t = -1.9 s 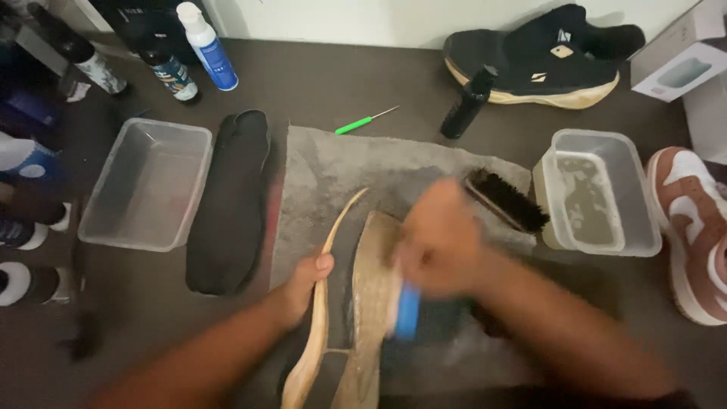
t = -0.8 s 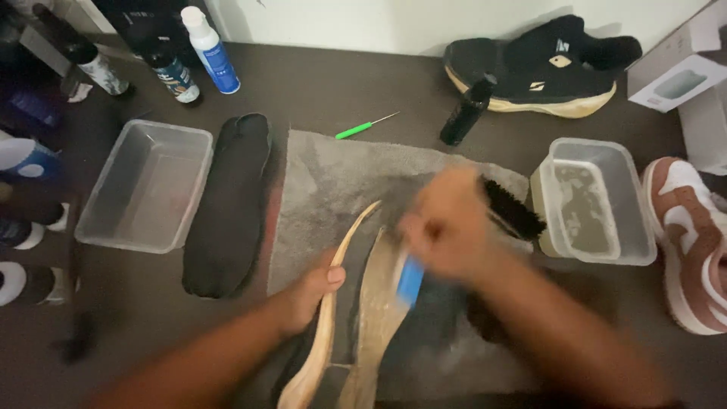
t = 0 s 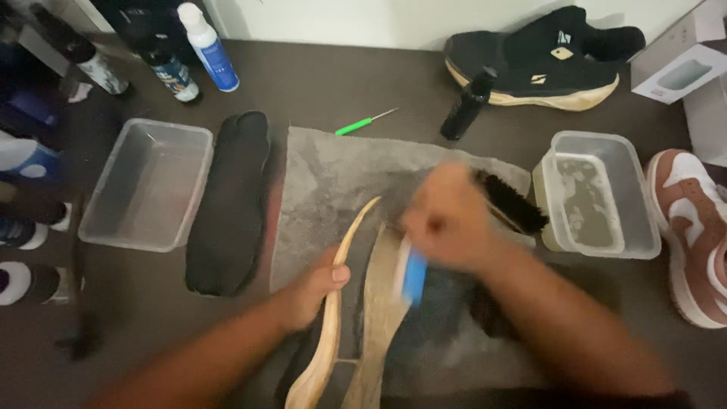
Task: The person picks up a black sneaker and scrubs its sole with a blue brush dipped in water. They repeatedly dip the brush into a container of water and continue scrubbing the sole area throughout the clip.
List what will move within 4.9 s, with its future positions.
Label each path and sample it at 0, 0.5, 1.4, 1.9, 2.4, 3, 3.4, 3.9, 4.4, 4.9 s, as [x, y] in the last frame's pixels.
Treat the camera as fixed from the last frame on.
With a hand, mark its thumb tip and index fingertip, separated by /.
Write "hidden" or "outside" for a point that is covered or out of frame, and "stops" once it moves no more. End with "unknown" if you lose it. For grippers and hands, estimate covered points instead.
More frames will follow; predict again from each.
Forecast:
blue scrub brush: [416, 264] [391, 321] [404, 285] [424, 233] [400, 313] [406, 298] [420, 260] [393, 309] [418, 234] [403, 286]
left hand: [375, 261]/[377, 257] [378, 262]/[380, 264] [372, 270]/[376, 267] [374, 269]/[384, 270] [353, 275]/[351, 275] [346, 278]/[372, 263] [355, 271]/[366, 256] [371, 270]/[389, 249] [375, 275]/[369, 278] [382, 270]/[376, 276]
right hand: [401, 218]/[429, 234] [380, 259]/[403, 268] [393, 227]/[417, 245] [411, 203]/[427, 220] [383, 254]/[410, 266] [383, 261]/[408, 271] [403, 223]/[431, 235] [379, 243]/[410, 258] [402, 199]/[420, 216] [386, 237]/[408, 249]

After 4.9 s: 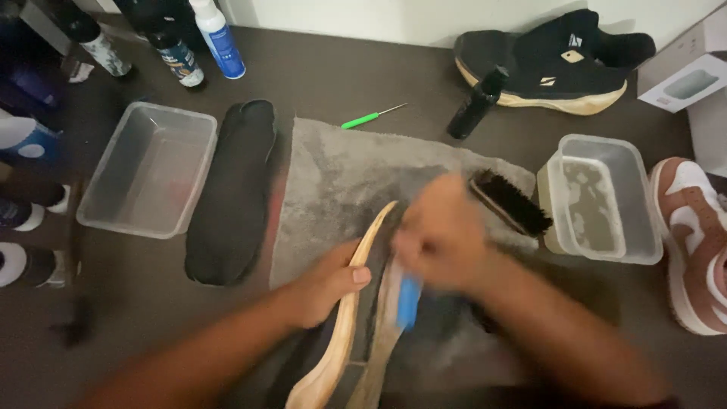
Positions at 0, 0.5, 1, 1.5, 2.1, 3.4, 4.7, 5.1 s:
blue scrub brush: [408, 285] [402, 289] [428, 226] [402, 317] [394, 333] [393, 315] [402, 267] [394, 290]
left hand: [386, 268]/[379, 274] [383, 273]/[379, 276] [380, 278]/[399, 275] [373, 271]/[404, 267] [386, 267]/[393, 273] [363, 262]/[372, 269] [357, 255]/[385, 253] [352, 254]/[383, 248]
right hand: [393, 235]/[414, 248] [398, 228]/[416, 244] [426, 193]/[438, 216] [397, 251]/[413, 265] [386, 264]/[402, 278] [394, 267]/[402, 275] [406, 229]/[406, 242] [396, 239]/[408, 252]

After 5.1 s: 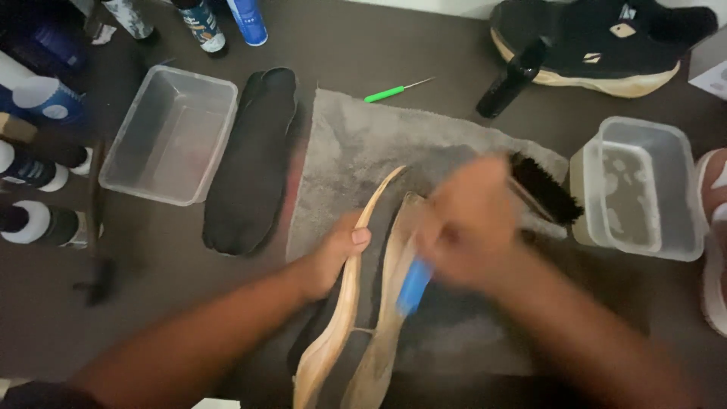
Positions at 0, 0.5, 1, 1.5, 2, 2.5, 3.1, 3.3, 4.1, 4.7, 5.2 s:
blue scrub brush: [417, 270] [420, 269] [396, 328] [432, 244] [406, 311] [404, 317] [416, 284] [429, 258] [390, 348] [405, 286] [417, 258]
left hand: [372, 232]/[404, 227] [360, 235]/[369, 238] [364, 221]/[378, 229] [359, 224]/[375, 230] [353, 237]/[364, 233] [355, 234]/[374, 230] [352, 243]/[366, 234] [358, 225]/[377, 218] [358, 228]/[374, 223] [364, 227]/[395, 225] [366, 223]/[392, 218]
right hand: [422, 218]/[434, 232] [409, 225]/[428, 241] [390, 260]/[412, 273] [420, 211]/[435, 226] [399, 263]/[408, 272] [406, 251]/[425, 260] [424, 231]/[438, 248] [421, 229]/[433, 245] [381, 287]/[398, 296] [416, 230]/[421, 243] [415, 222]/[420, 230]

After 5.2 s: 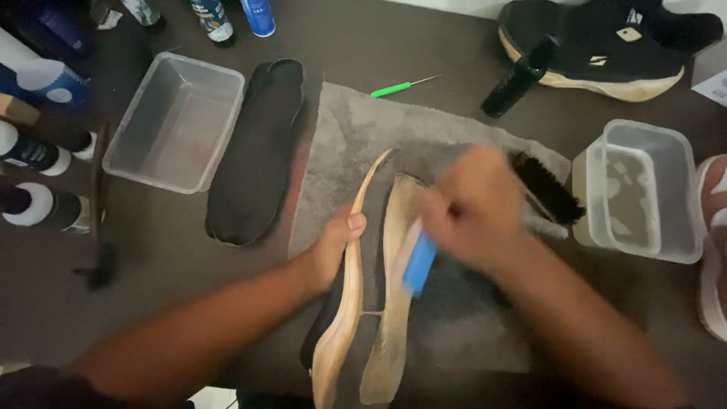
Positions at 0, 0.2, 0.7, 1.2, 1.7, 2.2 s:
black sneaker with tan sole: [367, 286] [359, 286] [367, 288] [361, 284] [352, 285] [357, 282]
blue scrub brush: [420, 249] [394, 343] [421, 246] [416, 289] [414, 280] [425, 281]
left hand: [368, 214]/[394, 210] [377, 206]/[393, 209] [380, 210]/[397, 209] [367, 214]/[388, 206] [348, 228]/[363, 219] [352, 220]/[375, 217]
right hand: [419, 213]/[423, 222] [384, 272]/[402, 289] [437, 166]/[452, 190] [403, 236]/[419, 247] [419, 214]/[437, 240] [427, 227]/[441, 241]

